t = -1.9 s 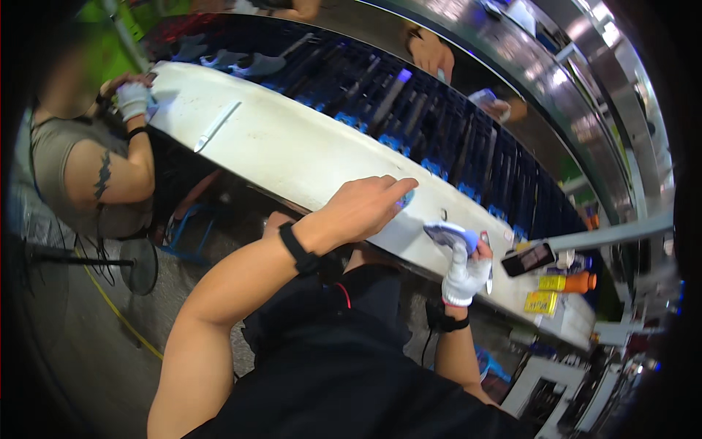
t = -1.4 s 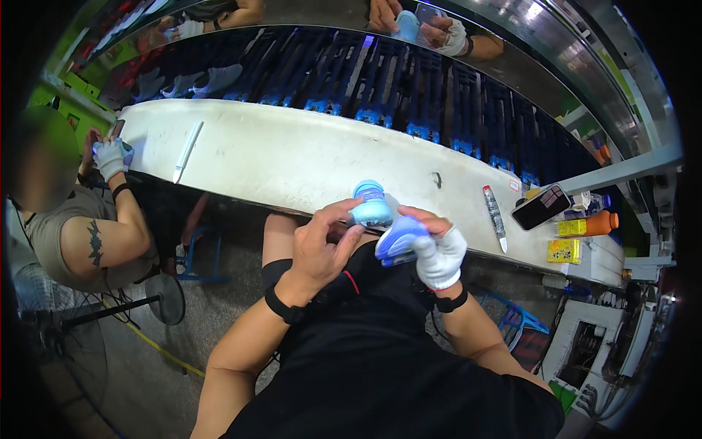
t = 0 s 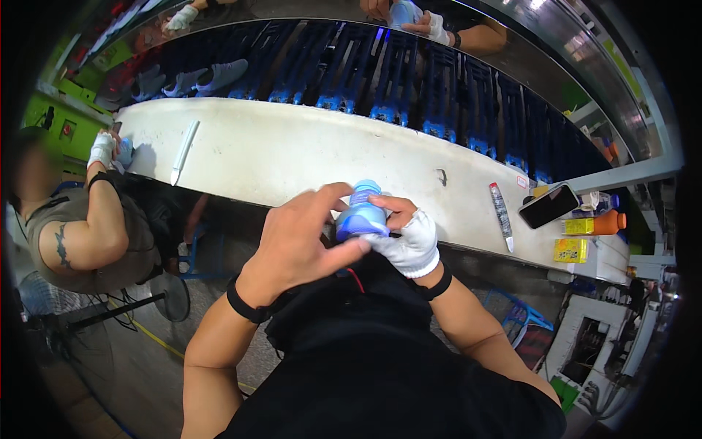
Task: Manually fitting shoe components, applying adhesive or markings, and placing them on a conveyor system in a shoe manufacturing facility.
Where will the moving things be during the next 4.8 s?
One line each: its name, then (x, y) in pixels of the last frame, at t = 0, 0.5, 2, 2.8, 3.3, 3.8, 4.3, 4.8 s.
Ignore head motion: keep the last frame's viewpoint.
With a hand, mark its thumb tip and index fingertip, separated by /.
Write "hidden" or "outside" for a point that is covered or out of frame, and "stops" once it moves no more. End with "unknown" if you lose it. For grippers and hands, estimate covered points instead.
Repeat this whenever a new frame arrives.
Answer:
light blue shoe upper: (363, 205) (346, 215) (394, 222) (382, 217) (343, 191) (351, 179) (410, 198) (340, 240)
white and purple shoe sole: (362, 228) (340, 238) (417, 254) (404, 240) (374, 176) (381, 168) (430, 187) (350, 267)
left hand: (368, 249)/(354, 200) (346, 254)/(328, 204) (389, 273)/(377, 264) (335, 248)/(339, 211) (339, 227)/(327, 180) (344, 215)/(321, 179) (374, 224)/(373, 182) (328, 300)/(317, 233)
right hand: (362, 239)/(387, 232) (359, 245)/(377, 232) (363, 282)/(387, 237) (454, 191)/(419, 196) (335, 189)/(339, 162) (361, 167)/(352, 156) (417, 165)/(377, 146) (343, 256)/(346, 211)

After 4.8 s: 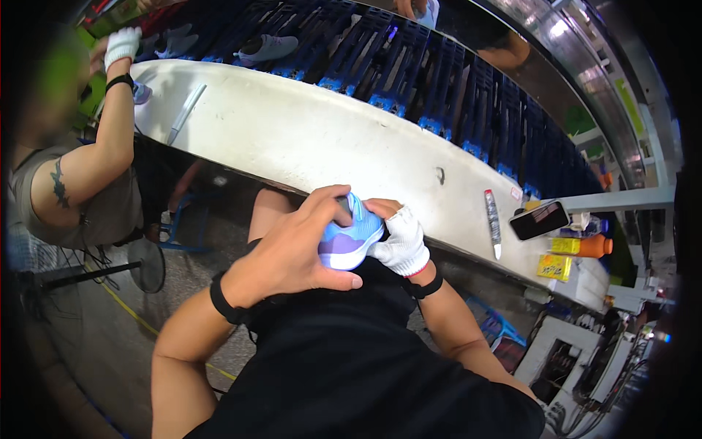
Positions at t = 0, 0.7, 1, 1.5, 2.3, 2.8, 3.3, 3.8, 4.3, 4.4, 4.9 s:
light blue shoe upper: (351, 227) (322, 209) (326, 209) (541, 107) hidden hidden hidden hidden hidden hidden hidden
white and purple shoe sole: (353, 256) (333, 228) (337, 227) (496, 138) hidden hidden hidden hidden hidden hidden hidden
light blue shoe upper: (268, 48) (268, 48) (268, 48) (268, 48) (268, 48) (284, 54) (310, 181) (330, 135) (318, 188) stops
white and purple shoe sole: hidden hidden hidden outside outside outside outside outside (458, 134) (423, 185) (341, 225)
left hand: (347, 281)/(348, 214) (321, 237)/(298, 187) (320, 233)/(298, 188) (310, 164)/(301, 149) (297, 96)/(294, 77) (274, 62)/(275, 45) (310, 190)/(335, 178) (347, 190)/(372, 176) (324, 212)/(341, 188) (320, 213)/(322, 188) (326, 234)/(309, 219)
right hand: (357, 242)/(367, 199) (342, 236)/(347, 200) (339, 234)/(348, 192) (538, 155)/(649, 188) outside outside outside outside (460, 135)/(467, 122) (446, 179)/(434, 169) (338, 238)/(354, 225)

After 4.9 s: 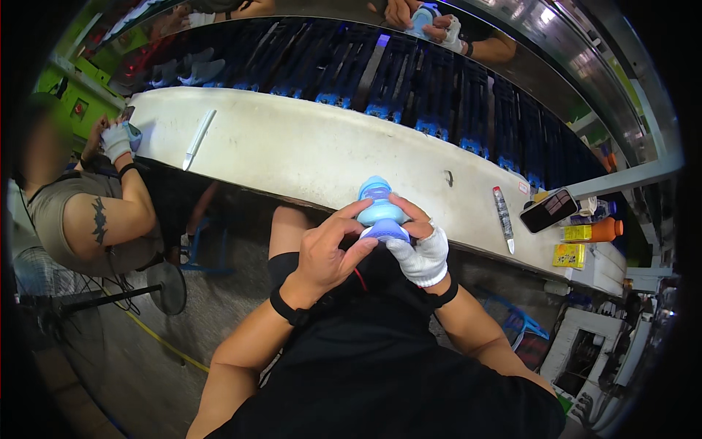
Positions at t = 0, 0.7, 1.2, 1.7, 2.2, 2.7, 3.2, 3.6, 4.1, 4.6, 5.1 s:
light blue shoe upper: (378, 203) (375, 202) (348, 205) (334, 217) (387, 212) (391, 211) (389, 208) (388, 209) (387, 216) (372, 217) (335, 197)
white and purple shoe sole: (385, 232) (381, 227) (344, 230) (337, 237) (389, 235) (401, 233) (400, 232) (403, 234) (397, 248) (374, 245) (371, 192)
left hand: (374, 240)/(359, 228) (370, 235)/(351, 228) (352, 246)/(341, 189) (330, 247)/(314, 200) (376, 245)/(379, 208) (390, 239)/(374, 221) (390, 248)/(379, 232) (384, 245)/(374, 228) (378, 252)/(370, 227) (337, 239)/(347, 211) (345, 219)/(341, 171)
right hand: (384, 243)/(396, 231) (378, 234)/(401, 231) (352, 244)/(365, 225) (347, 240)/(364, 225) (374, 258)/(400, 201) (373, 251)/(402, 210) (375, 244)/(401, 205) (384, 251)/(400, 218) (383, 260)/(393, 234) (379, 251)/(386, 233) (345, 220)/(349, 156)

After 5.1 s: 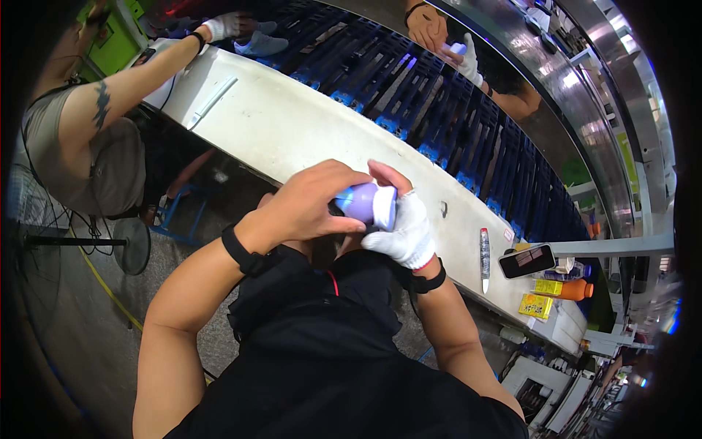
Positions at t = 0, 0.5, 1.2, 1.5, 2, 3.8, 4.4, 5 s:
light blue shoe upper: (356, 203) (349, 184) (409, 217) (364, 223) (319, 214) (330, 212) (310, 217) (302, 219)
white and purple shoe sole: (384, 207) (379, 185) (421, 217) (375, 247) (331, 232) (325, 238) (303, 247) (297, 253)
gray glue pen with red end: (485, 259) (485, 259) (485, 259) (485, 259) (485, 259) (422, 206) (377, 183) (370, 199)
left hand: (356, 226)/(366, 180) (347, 211)/(337, 167) (395, 228)/(402, 193) (337, 272)/(353, 205) (309, 236)/(286, 208) (310, 249)/(330, 199) (303, 248)/(320, 194) (306, 251)/(324, 203)
right hand: (361, 228)/(378, 168) (400, 167)/(389, 158) (433, 187)/(416, 160) (349, 251)/(372, 201) (331, 240)/(348, 203) (451, 196)/(438, 184) (404, 161)/(385, 158) (395, 179)/(379, 173)

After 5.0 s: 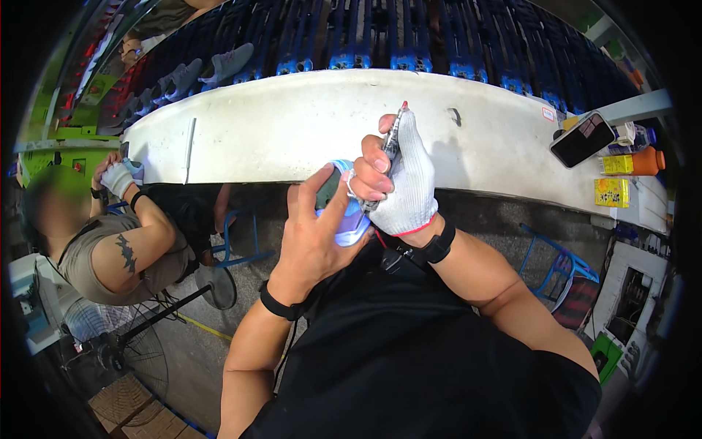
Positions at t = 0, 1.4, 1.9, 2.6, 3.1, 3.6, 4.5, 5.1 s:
light blue shoe upper: (341, 200) (344, 183) (435, 144) (422, 137) (425, 76) hidden hidden hidden
white and purple shoe sole: (351, 233) (357, 198) (436, 170) (425, 159) (438, 117) hidden hidden hidden
light blue shoe upper: (227, 64) (227, 64) (227, 64) (227, 64) (227, 64) (227, 64) (227, 64) (256, 58)
gray glue pen with red end: (388, 154) (465, 128) hidden hidden hidden (459, 147) stops
left hand: (361, 226)/(351, 176) (327, 199)/(319, 165) outside outside (242, 390)/(226, 407) outside (305, 132)/(303, 88) (252, 65)/(244, 54)
right hand: (407, 118)/(386, 122) (448, 152)/(466, 117) (435, 178)/(471, 115) (422, 167)/(463, 106) (422, 140)/(500, 36) unknown

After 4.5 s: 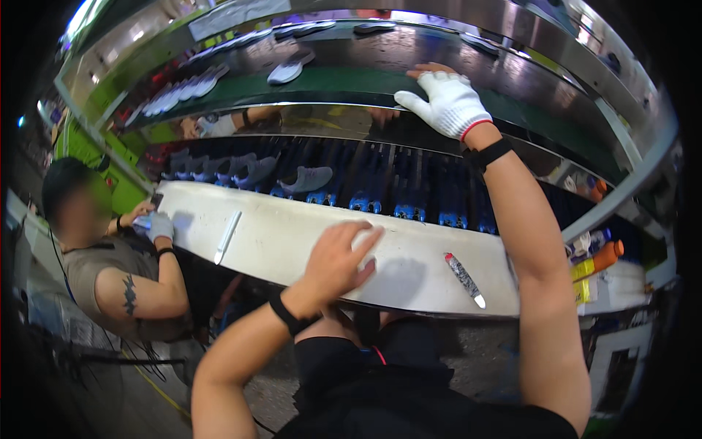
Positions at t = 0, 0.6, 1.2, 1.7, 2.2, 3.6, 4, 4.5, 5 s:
light blue shoe upper: (306, 180) (313, 181) (343, 271) (357, 256) (379, 294) (371, 295) (355, 302) (352, 309) (390, 309)
white and purple shoe sole: (290, 68) (290, 68) (290, 68) (297, 74) (439, 255) (372, 315) (355, 322) (355, 326) (403, 329)
left hand: (371, 261)/(382, 231) (305, 184)/(300, 171) (362, 308)/(381, 293) (383, 272)/(395, 254) (378, 312)/(386, 294) (365, 324)/(347, 317) (361, 337)/(347, 285) (350, 335)/(341, 296) (387, 331)/(383, 312)
right hand: (400, 98)/(416, 67) (400, 86)/(428, 87) (336, 91)/(349, 78) (292, 102)/(307, 88) (455, 251)/(456, 237) (372, 325)/(391, 316) (366, 332)/(378, 318) (367, 324)/(379, 311) (383, 342)/(399, 300)

